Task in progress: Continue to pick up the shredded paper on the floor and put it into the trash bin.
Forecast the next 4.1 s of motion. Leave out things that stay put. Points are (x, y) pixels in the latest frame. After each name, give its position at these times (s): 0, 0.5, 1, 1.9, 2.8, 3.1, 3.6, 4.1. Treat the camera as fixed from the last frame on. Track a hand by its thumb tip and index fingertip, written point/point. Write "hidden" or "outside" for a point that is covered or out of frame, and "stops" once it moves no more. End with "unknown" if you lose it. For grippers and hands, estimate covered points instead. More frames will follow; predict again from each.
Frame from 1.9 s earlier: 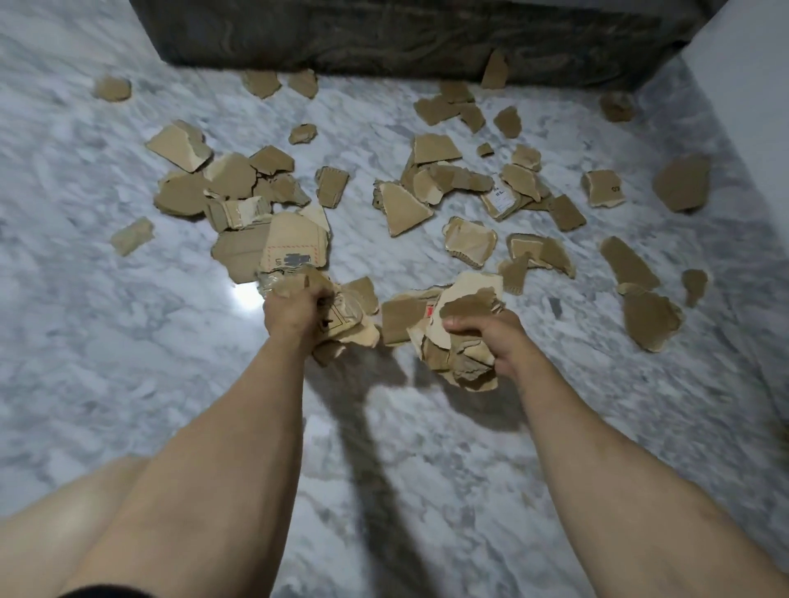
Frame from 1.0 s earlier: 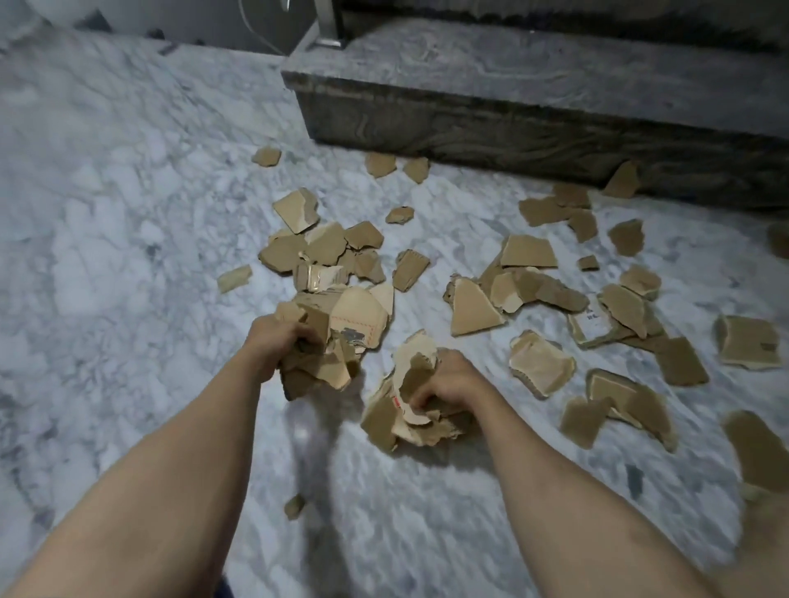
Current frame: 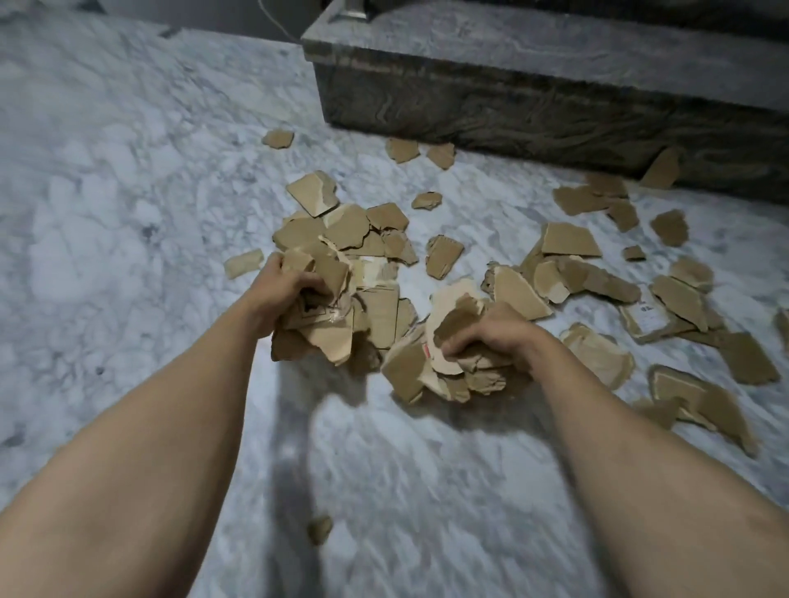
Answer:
bunch of brown cardboard scraps with printed symbol: (314, 311) (287, 365) (272, 350) (295, 330) (249, 425) (251, 433) (225, 457) (229, 380)
bunch of brown and cream cardboard scraps: (446, 345) (366, 321) (394, 322) (393, 312) (350, 399) (344, 397) (333, 567) (339, 368)
left hand: (335, 293)/(309, 269) (301, 350)/(256, 318) (285, 338)/(278, 322) (302, 317)/(304, 304) (243, 407)/(235, 394) (242, 417)/(234, 405) (212, 447)/(206, 435) (210, 364)/(207, 357)
right hand: (443, 356)/(452, 346) (346, 321)/(395, 288) (389, 327)/(392, 320) (373, 317)/(373, 314) (338, 407)/(348, 347) (340, 408)/(348, 379) (334, 566)/(312, 527) (350, 363)/(355, 338)

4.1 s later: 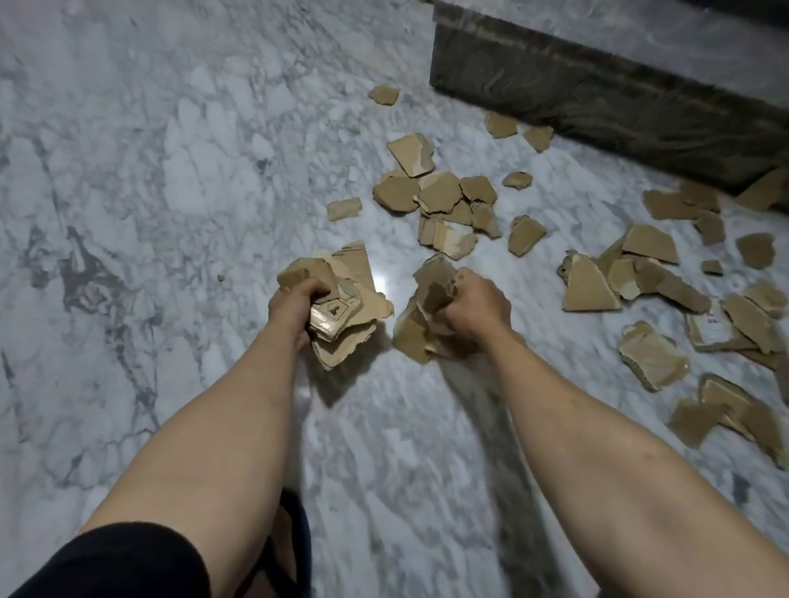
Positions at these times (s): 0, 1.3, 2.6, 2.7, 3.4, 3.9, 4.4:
bunch of brown cardboard scraps with printed symbol: (335, 306) (406, 202) (350, 197) (348, 207) (343, 223) (335, 211) (304, 213)
bunch of brown and cream cardboard scraps: (432, 314) (463, 216) (466, 242) (461, 243) (425, 210) (426, 193) (401, 183)
left hand: (328, 289)/(318, 283) (419, 184)/(399, 180) (355, 176)/(349, 178) (352, 187)/(345, 187) (341, 200)/(340, 208) (329, 194)/(338, 197) (303, 191)/(295, 190)
right hand: (443, 312)/(450, 292) (452, 205)/(488, 178) (455, 238)/(475, 202) (451, 244)/(470, 208) (409, 200)/(425, 173) (419, 182)/(416, 177) (383, 168)/(430, 142)

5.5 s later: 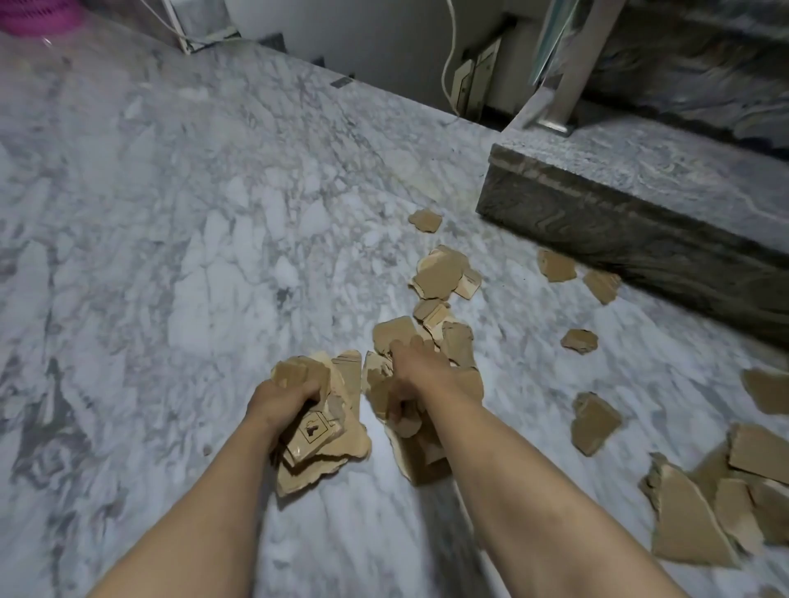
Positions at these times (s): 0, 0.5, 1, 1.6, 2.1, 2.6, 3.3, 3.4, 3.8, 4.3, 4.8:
bunch of brown cardboard scraps with printed symbol: (318, 422) (336, 389) (385, 383) (352, 363) (367, 286) (434, 243) (398, 241) (381, 260) (349, 348) (363, 362) (363, 374)
bunch of brown and cream cardboard scraps: (419, 407) (434, 400) (473, 369) (490, 306) (439, 309) (443, 325) (477, 298) (505, 292) (438, 377) (442, 374) (447, 379)
left hand: (322, 392)/(306, 397) (333, 361)/(325, 364) (405, 367)/(389, 339) (357, 337)/(349, 328) (370, 265)/(364, 265) (448, 226)/(423, 218) (407, 218)/(396, 220) (387, 233)/(379, 237) (358, 321)/(351, 323) (372, 333)/(366, 333) (375, 343)/(367, 341)
right hand: (397, 393)/(397, 353) (419, 394)/(427, 376) (443, 364)/(455, 312) (471, 293)/(483, 282) (420, 289)/(466, 269) (428, 295)/(472, 278) (464, 273)/(494, 278) (493, 266)/(514, 269) (419, 364)/(449, 318) (428, 358)/(446, 327) (423, 368)/(447, 353)

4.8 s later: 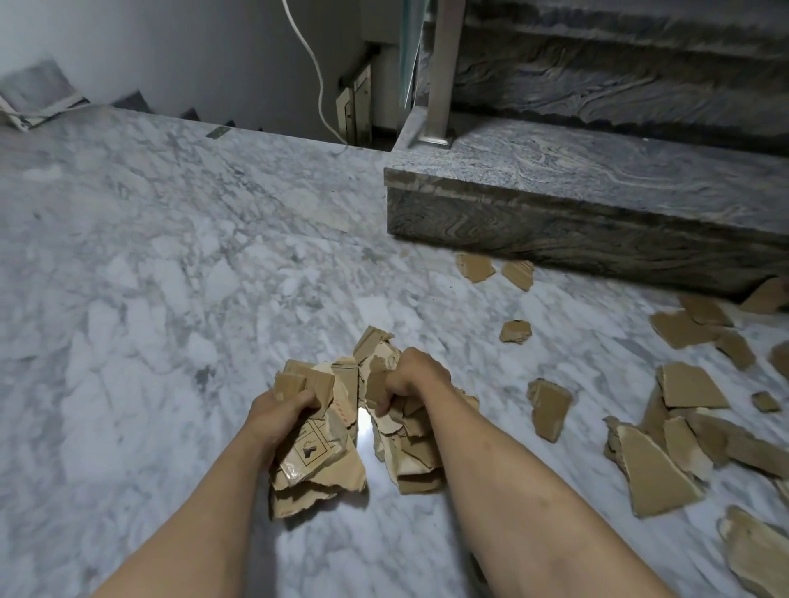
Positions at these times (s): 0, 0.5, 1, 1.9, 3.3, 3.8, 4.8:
bunch of brown cardboard scraps with printed symbol: (316, 438) (369, 398) (401, 482) (431, 395) (508, 369) (421, 305) (412, 306)
bunch of brown and cream cardboard scraps: (404, 413) (533, 412) outside (537, 459) (545, 299) (533, 304) (479, 296)
left hand: (319, 401)/(310, 401) (385, 362)/(376, 367) (418, 446)/(412, 444) (453, 362)/(450, 360) (538, 342)/(504, 332) (437, 276)/(421, 284) (423, 276)/(412, 284)
right hand: (377, 410)/(397, 386) (512, 392)/(529, 380) outside/(499, 526) (519, 431)/(585, 398) (536, 292)/(533, 252) (521, 303)/(527, 288) (463, 285)/(486, 266)

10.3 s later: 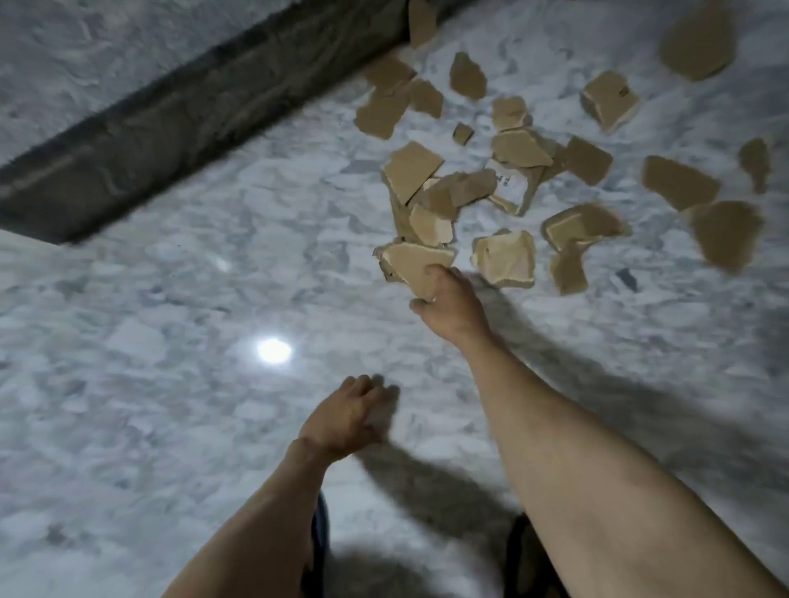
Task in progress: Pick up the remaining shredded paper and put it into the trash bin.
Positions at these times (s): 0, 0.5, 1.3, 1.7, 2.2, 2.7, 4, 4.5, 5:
small stack of dark brown cardboard scraps: (403, 216) (403, 216) (406, 235) (364, 253) (423, 305) (371, 246) (453, 227) (449, 217) (440, 246)
stack of tan cardboard scraps with triangular top: (415, 265) (408, 277) (493, 281) (496, 306) (471, 245) (437, 263) (568, 244) (569, 261) (624, 225)
left hand: (375, 448)/(389, 391) (349, 274)/(350, 278) (422, 221)/(401, 218) (391, 248)/(387, 245) (432, 299)/(409, 294) (395, 231)/(378, 226) (491, 238)/(496, 223) (493, 236)/(494, 211) (466, 254)/(477, 235)
right hand: (412, 300)/(426, 267) (407, 282)/(417, 250) (486, 294)/(509, 233) (481, 310)/(512, 273) (452, 245)/(479, 219) (424, 266)/(471, 222) (567, 246)/(595, 191) (562, 269)/(591, 227) (611, 223)/(655, 200)

